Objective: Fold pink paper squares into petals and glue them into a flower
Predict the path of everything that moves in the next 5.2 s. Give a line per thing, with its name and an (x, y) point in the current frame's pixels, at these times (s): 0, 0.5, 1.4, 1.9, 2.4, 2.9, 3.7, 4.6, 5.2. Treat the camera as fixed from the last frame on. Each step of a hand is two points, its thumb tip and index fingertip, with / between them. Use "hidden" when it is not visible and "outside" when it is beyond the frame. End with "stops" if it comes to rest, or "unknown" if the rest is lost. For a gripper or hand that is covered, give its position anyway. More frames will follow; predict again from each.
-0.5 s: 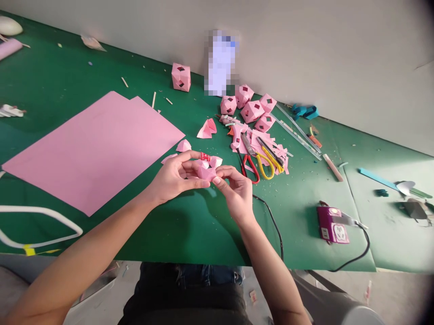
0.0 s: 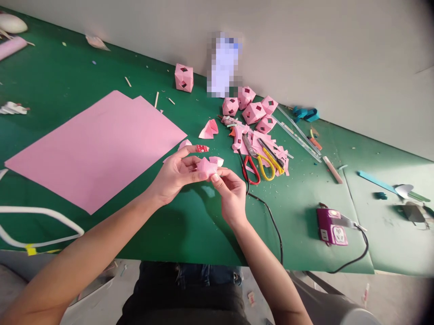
pink folded paper petal unit: (207, 168) (205, 165) (208, 175) (208, 174) (216, 165) (214, 164) (208, 171) (209, 172) (204, 171)
left hand: (212, 175)/(205, 152) (210, 172)/(199, 149) (216, 182)/(208, 157) (215, 185)/(207, 153) (216, 180)/(206, 152) (212, 170)/(205, 151) (214, 178)/(209, 151) (212, 171)/(202, 141) (210, 166)/(200, 154)
right hand: (211, 174)/(211, 177) (211, 172)/(212, 170) (210, 175)/(211, 174) (215, 173)/(214, 179) (222, 167)/(220, 174) (219, 168)/(215, 173) (211, 172)/(208, 169) (212, 174)/(212, 178) (208, 174)/(208, 181)

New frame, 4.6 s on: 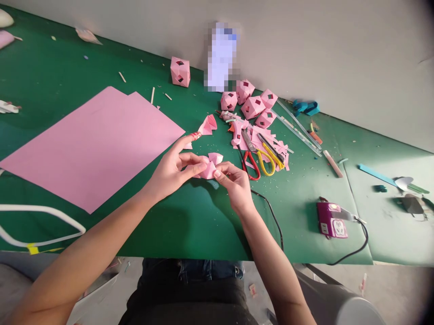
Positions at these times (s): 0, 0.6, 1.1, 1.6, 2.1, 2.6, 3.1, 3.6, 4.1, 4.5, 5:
pink folded paper petal unit: (208, 169) (203, 167) (202, 168) (204, 164) (202, 147) stops
pink interlocking folded paper petals: (211, 123) (211, 123) (211, 123) (211, 123) (211, 123) (208, 122) (209, 125) (210, 161) (214, 158) (216, 161) (213, 169)
left hand: (211, 167)/(200, 137) (209, 162)/(198, 150) (210, 164)/(197, 148) (204, 154)/(197, 149) (181, 136)/(181, 138) (181, 138)/(181, 137) (181, 138)/(181, 137) (214, 167)/(205, 151) (207, 160)/(197, 144) (213, 173)/(204, 148) (204, 161)/(207, 148)

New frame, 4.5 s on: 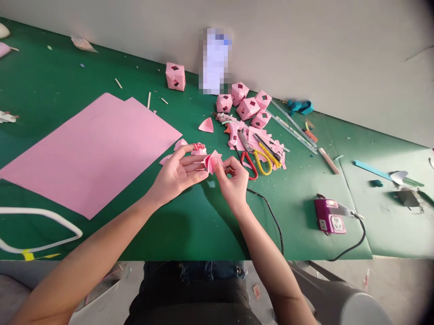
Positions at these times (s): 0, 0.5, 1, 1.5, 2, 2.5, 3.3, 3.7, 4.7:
pink interlocking folded paper petals: (212, 162) (208, 170) (199, 164) (202, 167) (197, 167) (196, 169) (202, 174) (203, 174) (204, 167)
left hand: (210, 174)/(201, 150) (200, 163)/(204, 149) (201, 161)/(200, 149) (209, 173)/(201, 151) (209, 176)/(202, 152) (212, 179)/(199, 154) (209, 183)/(204, 151) (210, 181)/(204, 149) (208, 174)/(197, 145)
right hand: (213, 158)/(221, 174) (217, 167)/(211, 170) (210, 169)/(209, 154) (217, 160)/(213, 171) (210, 167)/(212, 173) (210, 165)/(210, 171) (205, 174)/(206, 170) (206, 173)/(205, 174) (209, 170)/(210, 175)

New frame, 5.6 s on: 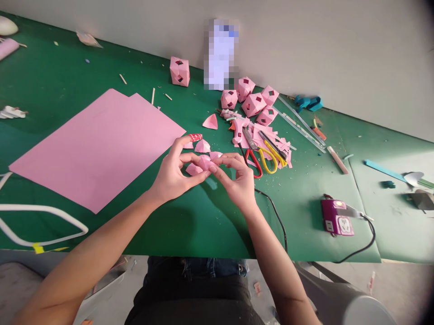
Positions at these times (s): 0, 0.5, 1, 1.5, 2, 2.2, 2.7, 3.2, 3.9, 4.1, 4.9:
left hand: (212, 173)/(199, 140) (213, 175)/(202, 143) (211, 169)/(199, 141) (209, 175)/(203, 147) (210, 179)/(207, 147) (212, 172)/(199, 134) (202, 145)/(202, 146) (205, 154)/(198, 146) (208, 164)/(201, 144) (210, 169)/(203, 147) (211, 168)/(204, 146)
right hand: (208, 166)/(209, 165) (213, 165)/(214, 171) (222, 160)/(217, 157) (208, 167)/(211, 165) (209, 169)/(214, 172) (214, 164)/(213, 170) (216, 161)/(213, 163) (219, 159)/(212, 163) (210, 169)/(214, 171) (208, 170)/(214, 173) (214, 165)/(213, 167)

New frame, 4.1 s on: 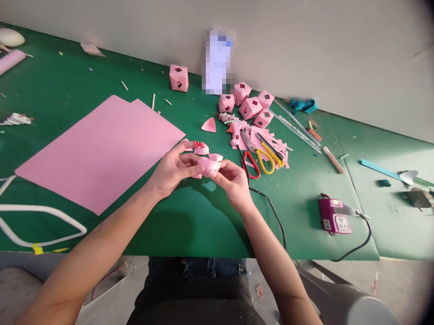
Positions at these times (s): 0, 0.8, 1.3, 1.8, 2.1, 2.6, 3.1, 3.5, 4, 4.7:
pink interlocking folded paper petals: (209, 166) (212, 166) (213, 163) (210, 168) (211, 168) (206, 167) (205, 167) (204, 166) (206, 163) (202, 156)
left hand: (209, 169)/(202, 148) (210, 169)/(203, 148) (212, 173)/(204, 150) (211, 167)/(204, 151) (208, 167)/(204, 150) (206, 168)/(206, 151) (208, 170)/(203, 149) (209, 174)/(203, 151) (207, 158)/(203, 152) (202, 153)/(198, 150)
right hand: (207, 171)/(213, 173) (213, 165)/(211, 168) (218, 163)/(212, 164) (213, 166)/(211, 171) (212, 170)/(213, 172) (214, 167)/(211, 172) (213, 168)/(209, 169) (206, 169)/(210, 169) (210, 163)/(209, 173) (216, 161)/(215, 165)

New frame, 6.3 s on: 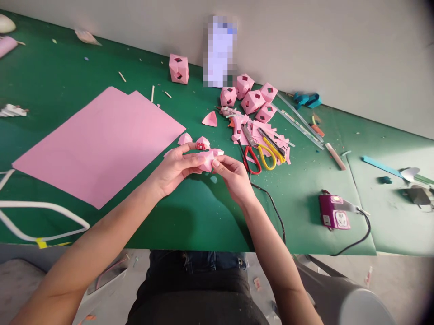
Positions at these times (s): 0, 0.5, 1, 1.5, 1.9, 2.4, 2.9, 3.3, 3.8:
left hand: (211, 157)/(207, 149) (212, 159)/(206, 155) (207, 151)/(203, 156) (206, 152)/(199, 146) (204, 151)/(201, 149) (212, 160)/(207, 148) (214, 170)/(207, 146) (206, 154)/(201, 142) (207, 154)/(197, 141)
right hand: (212, 160)/(209, 165) (214, 160)/(213, 164) (217, 155)/(214, 160) (227, 145)/(214, 154) (224, 149)/(211, 150) (215, 159)/(218, 157) (212, 161)/(212, 154) (209, 164)/(211, 161) (207, 160)/(207, 162)

